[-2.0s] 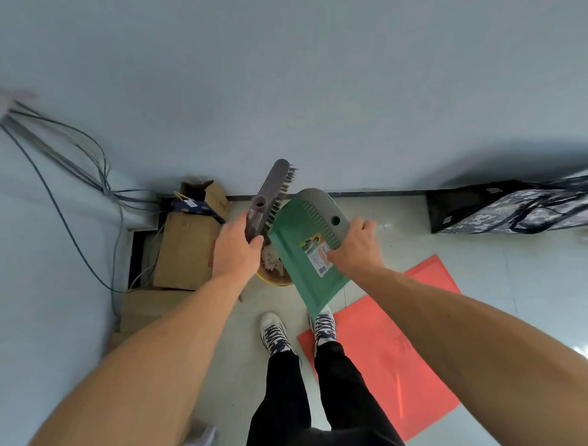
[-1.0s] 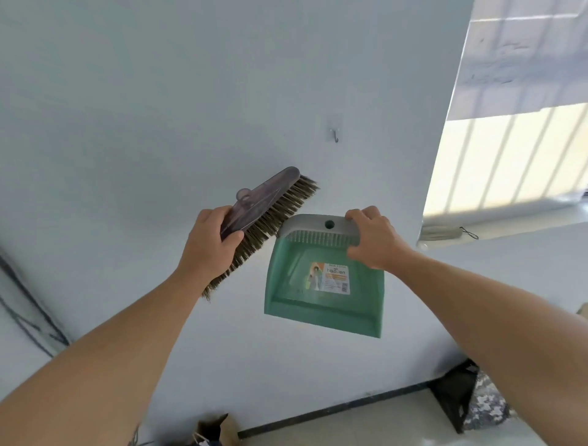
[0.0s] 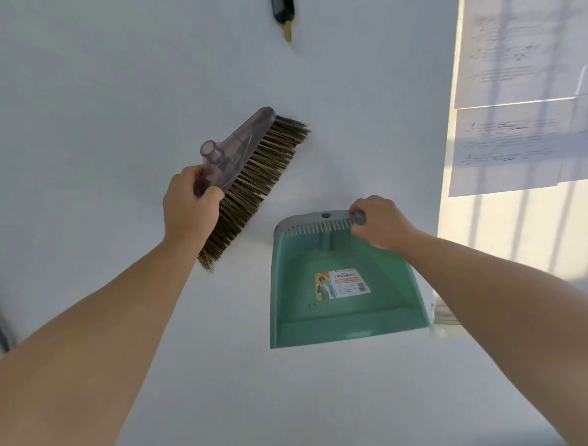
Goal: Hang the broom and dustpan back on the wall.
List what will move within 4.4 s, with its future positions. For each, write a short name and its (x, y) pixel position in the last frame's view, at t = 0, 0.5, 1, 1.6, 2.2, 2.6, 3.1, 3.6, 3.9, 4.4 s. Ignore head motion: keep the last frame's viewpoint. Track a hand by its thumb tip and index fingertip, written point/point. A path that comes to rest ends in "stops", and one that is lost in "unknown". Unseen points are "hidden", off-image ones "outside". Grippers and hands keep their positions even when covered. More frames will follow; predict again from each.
broom head with brown bristles: (243, 177) (300, 168) (313, 179) (328, 173) (330, 185) (332, 186) (330, 186) (331, 186) (330, 186) (316, 193)
left hand: (219, 189)/(214, 172) (284, 171)/(282, 154) (297, 174)/(298, 154) (316, 163)/(319, 141) (327, 166)/(333, 146) (324, 175)/(320, 154) (316, 183)/(310, 154) (316, 183)/(309, 153) (319, 182)/(310, 150) (284, 186)/(277, 170)
right hand: (354, 224)/(351, 213) (353, 231)/(344, 220) (352, 237)/(347, 220) (386, 210)/(391, 190) (394, 159)/(394, 134) (370, 170)/(367, 154) (367, 175)/(367, 151) (366, 174)/(374, 145) (368, 178)/(373, 152) (364, 186)/(364, 163)

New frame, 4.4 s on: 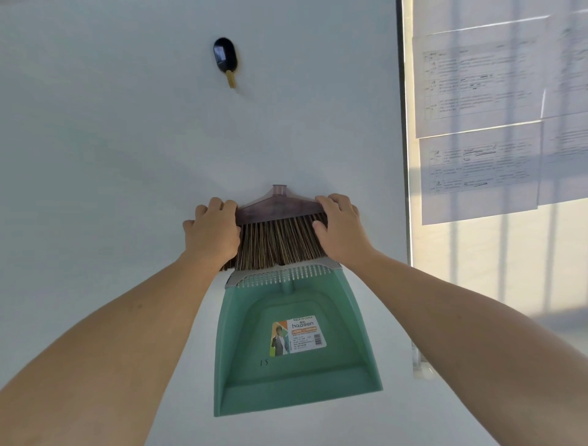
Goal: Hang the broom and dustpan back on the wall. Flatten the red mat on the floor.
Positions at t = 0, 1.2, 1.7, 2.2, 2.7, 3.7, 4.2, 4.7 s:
left hand: (236, 224)/(231, 207) (230, 229)/(213, 188) (209, 432)/(175, 330) outside unknown
right hand: (318, 221)/(319, 197) (297, 236)/(300, 196) (272, 431)/(298, 319) outside unknown

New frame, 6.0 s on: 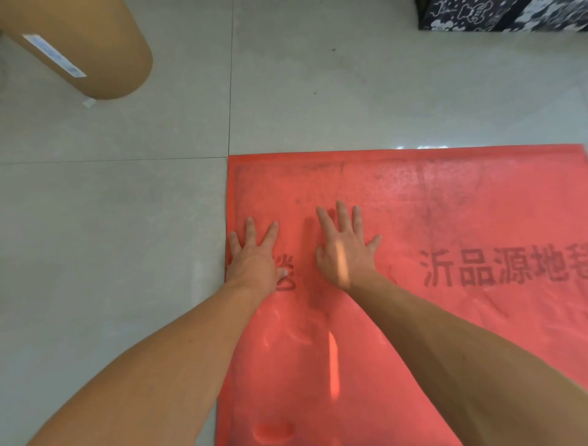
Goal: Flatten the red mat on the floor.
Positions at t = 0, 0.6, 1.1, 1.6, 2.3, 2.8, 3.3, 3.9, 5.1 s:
red mat: (413, 290) (355, 220) (362, 215) (420, 202) (446, 219) (520, 199) (544, 202) (539, 210) (453, 264)
left hand: (286, 267)/(275, 218) (266, 222)/(259, 195) (282, 195)/(252, 151) (282, 195)/(252, 150) (347, 187)/(336, 139) (387, 198)/(368, 147) (385, 197)/(367, 148) (383, 197)/(367, 148) (298, 246)/(273, 188)
right hand: (326, 247)/(322, 204) (280, 201)/(291, 161) (279, 196)/(292, 159) (347, 169)/(356, 150) (389, 169)/(406, 148) (414, 163)/(420, 147) (536, 149)/(546, 144) (540, 154)/(571, 146) (407, 203)/(411, 169)

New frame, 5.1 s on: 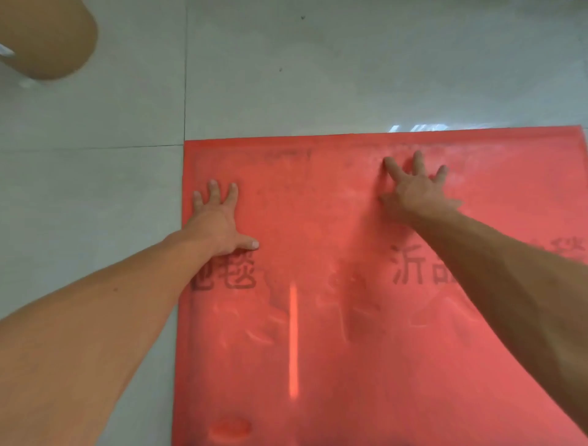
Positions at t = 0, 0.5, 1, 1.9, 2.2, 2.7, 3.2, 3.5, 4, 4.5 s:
red mat: (381, 290) (368, 287) (366, 283) (357, 284) (355, 301) (358, 316) (373, 328) (370, 331) (374, 330) (384, 317)
left hand: (259, 243)/(232, 180) (234, 244)/(214, 173) (220, 214)/(201, 141) (228, 258)/(202, 184) (238, 331)/(202, 256) (243, 412)/(202, 340) (234, 437)/(190, 376) (229, 438)/(187, 380) outside/(204, 395) outside/(278, 392)
right hand: (379, 195)/(385, 157) (240, 240)/(239, 189) (242, 238)/(239, 188) (242, 237)/(240, 187) (245, 236)/(241, 189) (238, 264)/(222, 224) (236, 410)/(212, 350) (235, 421)/(203, 365) outside/(219, 392) outside/(322, 391)

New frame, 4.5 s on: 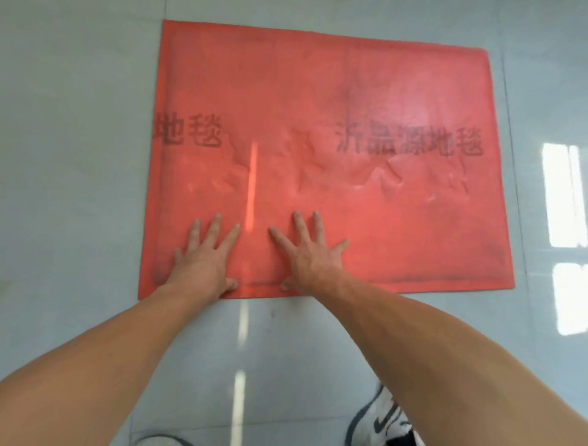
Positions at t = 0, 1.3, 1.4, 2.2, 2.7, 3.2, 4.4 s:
red mat: (325, 158) (337, 162) (342, 162) (358, 168) (359, 162) (349, 156) (385, 147)
left hand: (236, 281)/(236, 220) (343, 281)/(352, 227) (364, 284)/(376, 230) (424, 276)/(445, 235) (437, 259)/(454, 207) (432, 256)/(450, 209) (458, 222)/(448, 168)
right hand: (280, 285)/(273, 224) (373, 284)/(374, 231) (384, 279)/(386, 226) (459, 273)/(481, 228) (458, 244)/(485, 206) (454, 196)/(470, 167) (505, 178)/(504, 165)

